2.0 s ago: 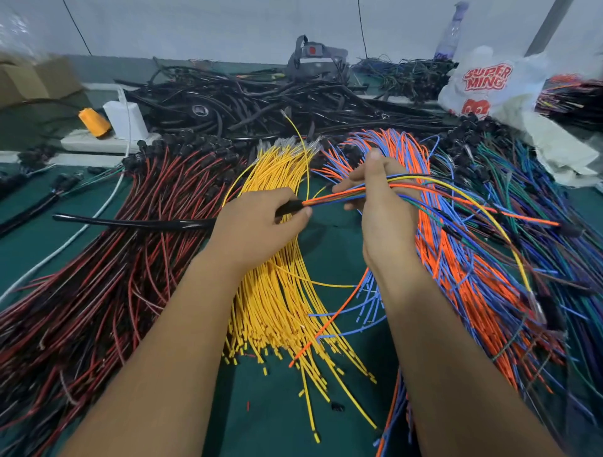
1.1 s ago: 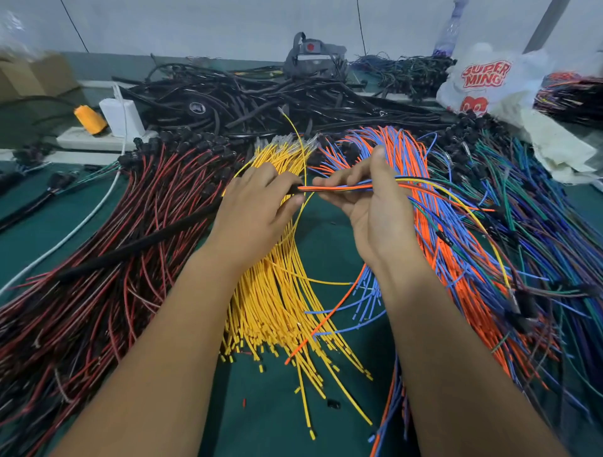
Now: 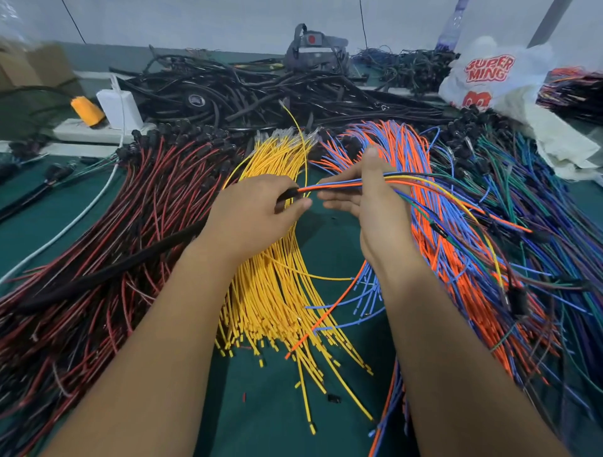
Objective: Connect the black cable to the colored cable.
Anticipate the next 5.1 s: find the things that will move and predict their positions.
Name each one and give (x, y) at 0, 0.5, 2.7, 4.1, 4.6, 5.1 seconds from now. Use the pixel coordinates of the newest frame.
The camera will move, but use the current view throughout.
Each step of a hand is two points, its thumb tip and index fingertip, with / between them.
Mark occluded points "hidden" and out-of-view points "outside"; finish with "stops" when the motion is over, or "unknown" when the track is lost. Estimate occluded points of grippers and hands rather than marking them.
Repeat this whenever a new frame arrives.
black sleeved cable with colored wires: (289, 193) (296, 199) (281, 200) (289, 203) (295, 210) (291, 198)
left hand: (309, 193)/(297, 194) (311, 203)/(308, 199) (307, 197)/(296, 213) (318, 209)/(311, 189) (331, 210)/(316, 205) (312, 195)/(291, 209)
right hand: (370, 149)/(338, 179) (355, 156)/(330, 189) (388, 163)/(379, 167) (347, 157)/(331, 186) (344, 157)/(339, 188) (327, 174)/(331, 175)

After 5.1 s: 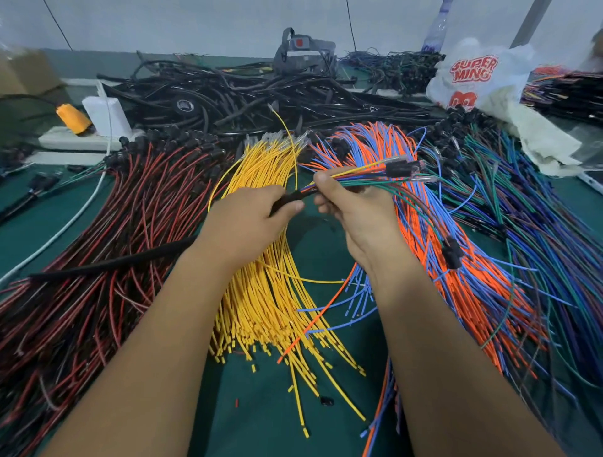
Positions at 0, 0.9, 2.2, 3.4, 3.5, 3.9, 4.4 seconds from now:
black sleeved cable with colored wires: (281, 202) (278, 202) (274, 220) (244, 213) stops
left hand: (301, 198)/(282, 212) (298, 197)/(288, 203) (314, 210)/(307, 199) (292, 189)/(288, 188) (292, 189)/(289, 189) (295, 189)/(294, 182) (302, 196)/(298, 185)
right hand: (315, 177)/(319, 178) (316, 181)/(320, 177) (332, 158)/(314, 174) (319, 178)/(318, 180) (317, 182)/(317, 183) (333, 163)/(334, 158) (332, 167)/(327, 165)

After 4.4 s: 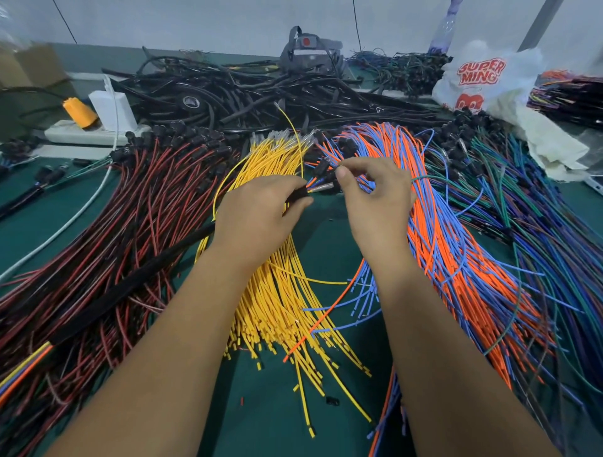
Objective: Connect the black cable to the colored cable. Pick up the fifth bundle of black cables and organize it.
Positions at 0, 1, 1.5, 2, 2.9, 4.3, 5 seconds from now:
black sleeved cable with colored wires: (247, 211) (246, 216) (245, 216) (233, 223) hidden outside outside
left hand: (310, 195)/(305, 184) (305, 199)/(305, 183) (307, 193)/(304, 173) (280, 201)/(280, 193) outside (162, 163)/(150, 172) (239, 148)/(237, 146)
right hand: (340, 166)/(335, 164) (328, 175)/(319, 171) (329, 175)/(320, 161) (317, 188)/(316, 166) (98, 206)/(96, 159) (224, 235)/(218, 212) (277, 214)/(288, 229)

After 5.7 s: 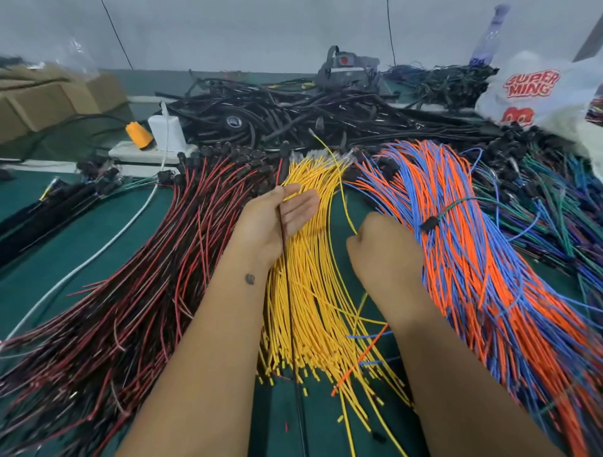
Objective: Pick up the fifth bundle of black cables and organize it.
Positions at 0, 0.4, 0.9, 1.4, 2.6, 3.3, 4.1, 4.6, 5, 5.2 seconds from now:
bunch of red, black and yellow wires: (285, 240) (287, 247) (305, 254) (311, 257) (303, 250) (305, 250) (304, 257) (302, 251) (314, 251) (312, 253)
blue and orange wire pair: hidden hidden hidden hidden hidden (330, 245) (340, 289) (365, 243) (367, 243) (390, 254)
left hand: (281, 188)/(302, 187) (288, 190)/(302, 184) (345, 214)/(363, 225) (351, 213)/(366, 222) (329, 194)/(332, 207) (316, 191)/(324, 202) (340, 209)/(336, 224) (324, 200)/(326, 210) (332, 199)/(342, 209) (333, 196)/(343, 203)
right hand: (360, 230)/(370, 238) (298, 283)/(293, 284) (381, 189)/(378, 205) (355, 196)/(343, 202) (397, 231)/(400, 223) (318, 244)/(322, 246) (371, 208)/(369, 212) (374, 207)/(374, 222) (378, 196)/(376, 220) (382, 198)/(364, 215)

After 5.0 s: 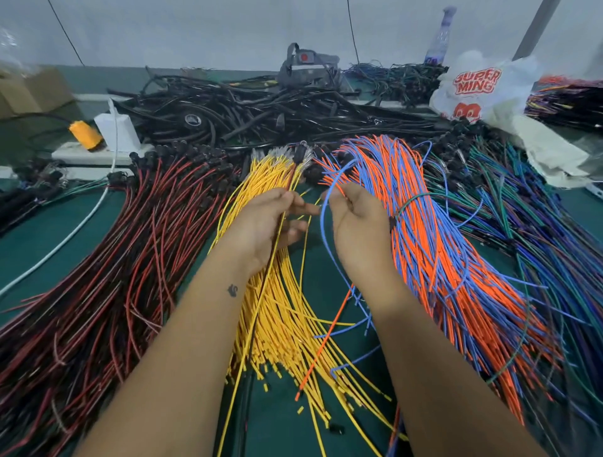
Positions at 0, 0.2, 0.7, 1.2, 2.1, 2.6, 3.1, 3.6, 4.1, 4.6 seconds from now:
bunch of red, black and yellow wires: (275, 247) (273, 248) (269, 258) (275, 247) (281, 251) (281, 252) (277, 252) (251, 225) (200, 231) (258, 221)
blue and orange wire pair: (325, 236) (347, 245) (275, 265) (252, 281) (269, 279) (252, 280) (252, 273) (282, 256) (279, 257) (284, 255)
left hand: (291, 194)/(300, 203) (291, 191)/(301, 198) (312, 189)/(298, 202) (312, 188)/(323, 180) (316, 195)/(331, 192) (311, 192)/(330, 194) (300, 186)/(302, 199) (255, 156)/(267, 165) (178, 158)/(193, 163) (215, 105)/(216, 113)
right hand: (333, 189)/(332, 212) (338, 191)/(320, 208) (312, 204)/(304, 210) (296, 206)/(294, 213) (321, 198)/(314, 202) (314, 197)/(308, 212) (303, 204)/(288, 195) (315, 217)/(322, 233) (320, 206)/(334, 243) (231, 193)/(226, 209)

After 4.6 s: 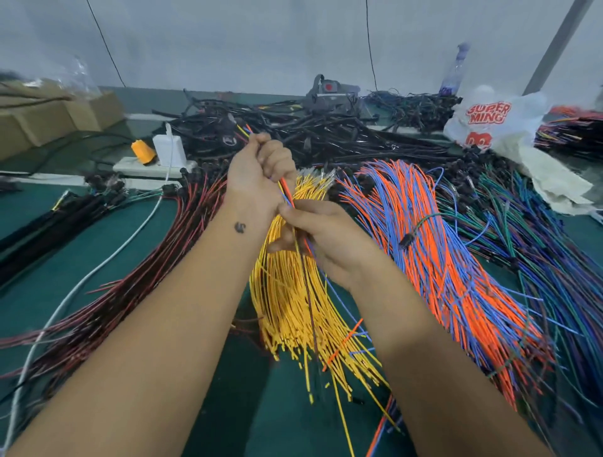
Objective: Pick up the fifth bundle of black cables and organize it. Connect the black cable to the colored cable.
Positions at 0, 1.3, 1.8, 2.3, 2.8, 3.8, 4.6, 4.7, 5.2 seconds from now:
bunch of red, black and yellow wires: (296, 231) (388, 266) (395, 264) (386, 258) (289, 233) (311, 255) (311, 252) (313, 251) (321, 258)
blue and orange wire pair: (316, 259) (402, 301) (412, 304) (401, 303) (315, 285) (324, 303) (329, 294) (328, 294) (318, 288)
green and purple wires with black connectors: hidden (541, 261) (578, 251) outside (441, 214) (400, 287) (393, 285) (396, 284) (352, 301)
left hand: (264, 136)/(270, 145) (376, 207)/(385, 218) (389, 204)/(402, 221) (401, 192)/(408, 210) (304, 158)/(310, 173) (315, 206)/(333, 210) (306, 198)/(319, 204) (307, 198)/(319, 205) (345, 214)/(354, 222)
right hand: (277, 207)/(273, 219) (506, 233)/(512, 244) (569, 212)/(564, 213) outside (424, 121)/(426, 131) (324, 230)/(310, 228) (316, 230)/(312, 239) (318, 230)/(322, 246) (355, 203)/(354, 212)

